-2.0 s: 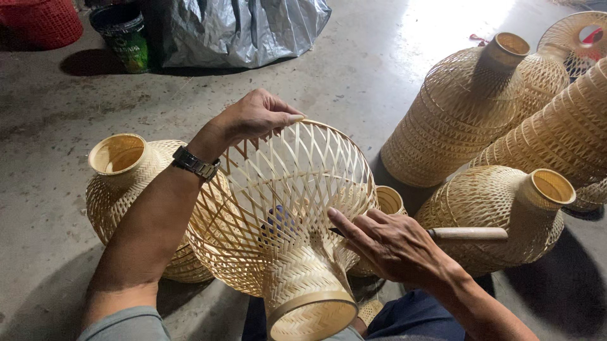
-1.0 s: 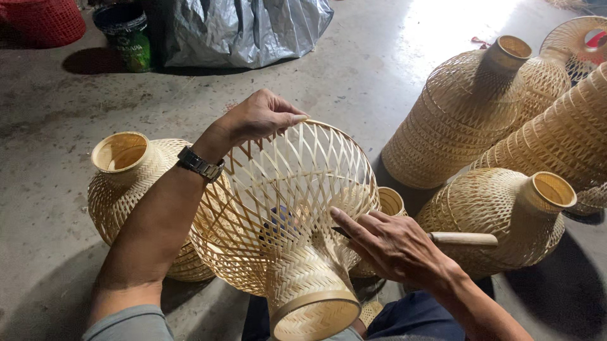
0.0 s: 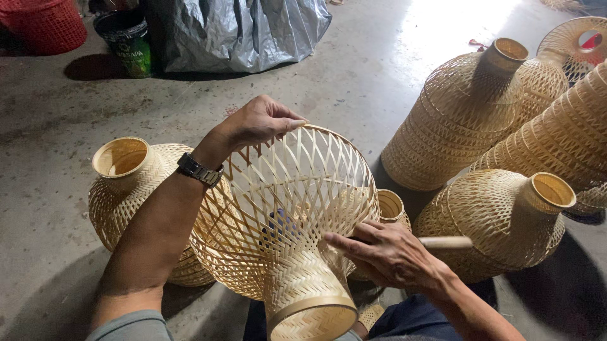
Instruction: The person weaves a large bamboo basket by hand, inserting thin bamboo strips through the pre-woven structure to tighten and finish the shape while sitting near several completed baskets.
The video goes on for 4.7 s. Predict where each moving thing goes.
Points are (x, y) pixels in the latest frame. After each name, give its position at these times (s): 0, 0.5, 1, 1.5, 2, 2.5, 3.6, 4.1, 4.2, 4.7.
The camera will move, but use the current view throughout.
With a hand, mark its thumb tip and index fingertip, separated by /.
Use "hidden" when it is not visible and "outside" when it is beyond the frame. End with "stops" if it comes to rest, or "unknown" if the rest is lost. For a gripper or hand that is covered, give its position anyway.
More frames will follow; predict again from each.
open-weave bamboo basket with narrow neck: (287, 225) (287, 227) (286, 224) (285, 224) (286, 223) (281, 221) (277, 216) (293, 200) (295, 191) (306, 148)
knife with long wooden handle: (413, 242) (404, 255) (388, 270) (389, 267) (388, 268) hidden hidden (395, 259) (397, 256) (370, 240)
left hand: (300, 124)/(304, 127) (298, 125)/(301, 127) (292, 122)/(296, 124) (291, 122)/(295, 122) (291, 121)/(296, 122) (282, 120)/(287, 118) (270, 116)/(275, 119) (279, 111)/(284, 110) (280, 108)/(287, 104) (280, 99)/(280, 79)
right hand: (353, 260)/(328, 234) (351, 269)/(334, 244) (349, 265)/(347, 218) (342, 258)/(327, 226) (345, 241)/(341, 214) (415, 247)/(415, 223) (401, 268)/(392, 234) (359, 240)/(364, 191) (364, 231)/(373, 186) (342, 205)/(356, 169)

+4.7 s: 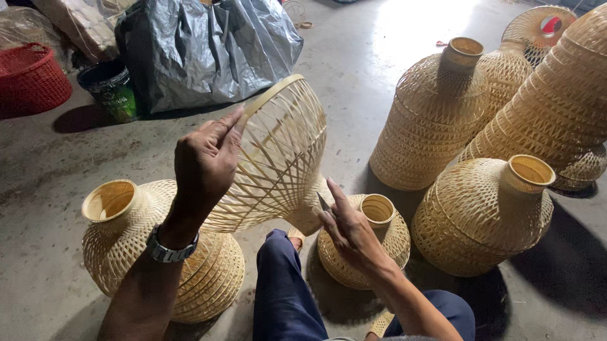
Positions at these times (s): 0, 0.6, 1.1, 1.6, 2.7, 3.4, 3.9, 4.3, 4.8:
open-weave bamboo basket with narrow neck: (275, 166) (296, 160) (295, 158) (293, 162) (298, 169) (332, 174) (329, 175) (333, 175) (334, 174)
knife with long wooden handle: (353, 244) (362, 253) (357, 249) (354, 246) (385, 248) (408, 249) (407, 250) (414, 250) (415, 252)
left hand: (243, 126)/(241, 107) (245, 131)/(244, 113) (246, 131)/(244, 115) (243, 132)/(241, 117) (219, 158)/(226, 149) (302, 207)/(291, 191) (314, 207)/(308, 191) (310, 203)/(300, 189) (301, 202)/(296, 188)
right hand: (322, 215)/(331, 179) (330, 204)/(344, 168) (324, 197)/(341, 162) (323, 201)/(331, 170) (357, 226)/(362, 218) (386, 224)/(393, 221) (383, 227)/(394, 223) (394, 226)/(403, 222) (393, 228)/(402, 223)

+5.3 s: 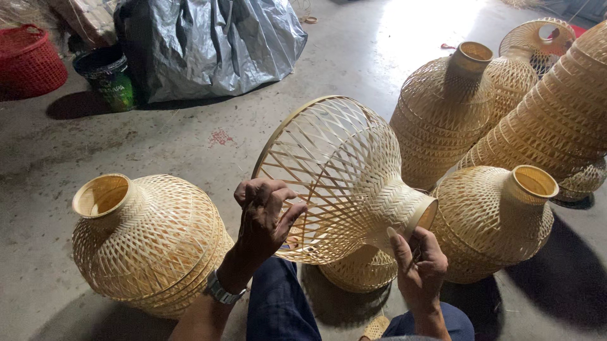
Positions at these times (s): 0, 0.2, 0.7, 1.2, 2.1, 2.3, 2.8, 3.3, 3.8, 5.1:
open-weave bamboo basket with narrow neck: (338, 182) (340, 182) (339, 184) (349, 185) (351, 189) (352, 190) (353, 198) (355, 205) (348, 221) (347, 229)
knife with long wooden handle: (415, 261) (416, 262) (422, 265) (428, 277) (428, 278) (429, 278) hidden hidden hidden hidden
left hand: (305, 205)/(294, 192) (304, 209)/(294, 196) (260, 180)/(263, 172) (272, 184)/(278, 174) (281, 180)/(284, 175) (284, 184)/(286, 177) (278, 180)/(288, 178) (274, 179)/(281, 176) (277, 195)/(295, 197) (274, 204)/(285, 207)
right hand: (395, 237)/(403, 231) (395, 236)/(403, 232) (402, 241)/(410, 236) (408, 254)/(418, 246) (411, 256)/(419, 248) (412, 257)/(419, 249) (417, 258)/(424, 248) (421, 263)/(427, 254) (425, 266)/(425, 256) (421, 271)/(422, 262)

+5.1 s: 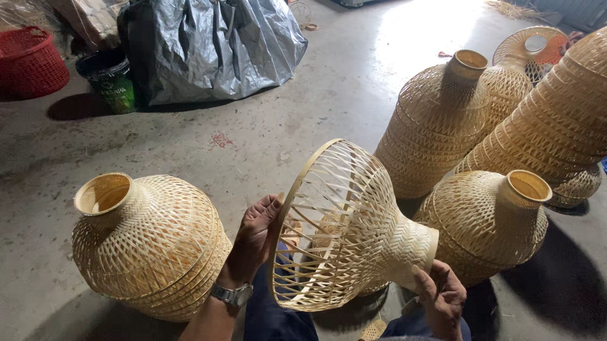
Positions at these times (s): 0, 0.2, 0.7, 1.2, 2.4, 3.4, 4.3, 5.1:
open-weave bamboo basket with narrow neck: (346, 228) (347, 229) (354, 237) (355, 247) (349, 261) (369, 217) (319, 147) (334, 183)
knife with long wooden handle: hidden hidden hidden hidden hidden hidden (452, 295) (457, 242)
left hand: (274, 203)/(285, 206) (276, 198)/(284, 202) (277, 221)/(284, 225) (274, 239)/(284, 237) (278, 253)/(288, 243) (295, 224)/(309, 230) (336, 240)/(344, 221) (333, 258)/(346, 243)
right hand: (419, 272)/(420, 262) (417, 271)/(418, 263) (427, 274)/(427, 265) (431, 278)/(431, 268) (425, 284)/(420, 275) (433, 267)/(437, 260) (414, 268)/(414, 226) (378, 246)/(369, 236)

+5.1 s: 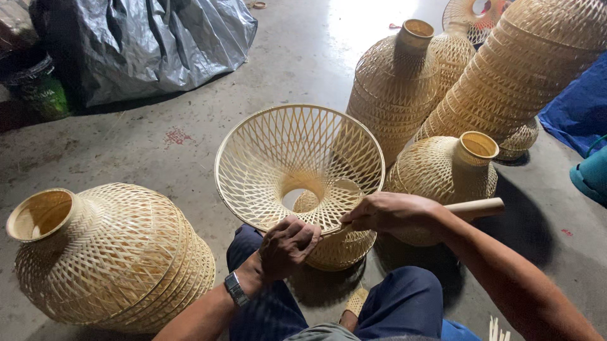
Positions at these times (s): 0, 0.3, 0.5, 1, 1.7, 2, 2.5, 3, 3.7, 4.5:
open-weave bamboo basket with narrow neck: (300, 172) (292, 175) (291, 169) (299, 167) (296, 179) (291, 173) (289, 160) (283, 173) (328, 193) (334, 176)
knife with long wooden handle: (422, 214) (415, 226) (409, 220) (402, 210) (391, 266) (395, 234) (411, 217) (409, 203) (394, 278) (406, 232)
left hand: (308, 247)/(319, 231) (313, 227)/(312, 213) (314, 215)/(310, 202) (315, 193)/(310, 189) (301, 192)/(295, 184) (311, 201)/(305, 196) (317, 221)/(318, 208) (309, 208)/(305, 196) (288, 200)/(287, 194) (281, 226)/(283, 224)
right hand: (349, 229)/(340, 221) (358, 218)/(335, 194) (357, 203)/(336, 181) (342, 190)/(340, 161) (378, 209)/(368, 197) (354, 212)/(352, 174) (346, 207)/(334, 193) (388, 172)/(390, 151) (388, 258)/(376, 261) (392, 213)/(392, 209)

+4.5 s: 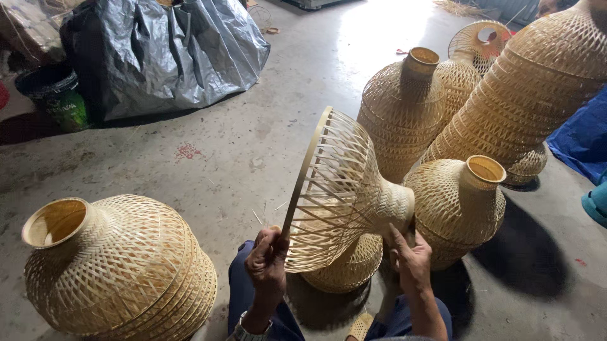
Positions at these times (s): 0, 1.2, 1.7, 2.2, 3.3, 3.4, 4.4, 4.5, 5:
open-weave bamboo basket with narrow neck: (340, 192) (341, 175) (310, 156) (302, 154) (300, 157) (300, 156) (290, 162) stops
knife with long wooden handle: (411, 251) (420, 260) (369, 264) (370, 260) (373, 258) (374, 258) (355, 252) (357, 255) (355, 259)
left hand: (286, 240)/(288, 237) (286, 208)/(285, 186) (246, 216)/(252, 185) (254, 208)/(250, 187) (255, 209)/(250, 190) (254, 209)/(250, 189) (247, 209)/(241, 189) (243, 209)/(239, 190) (244, 211)/(241, 195)
right hand: (397, 231)/(396, 227) (424, 228)/(421, 215) (351, 233)/(354, 206) (328, 223)/(344, 187) (325, 222)/(345, 181) (326, 222)/(346, 181) (326, 211)/(332, 184) (326, 211)/(331, 184) (319, 216)/(333, 185)

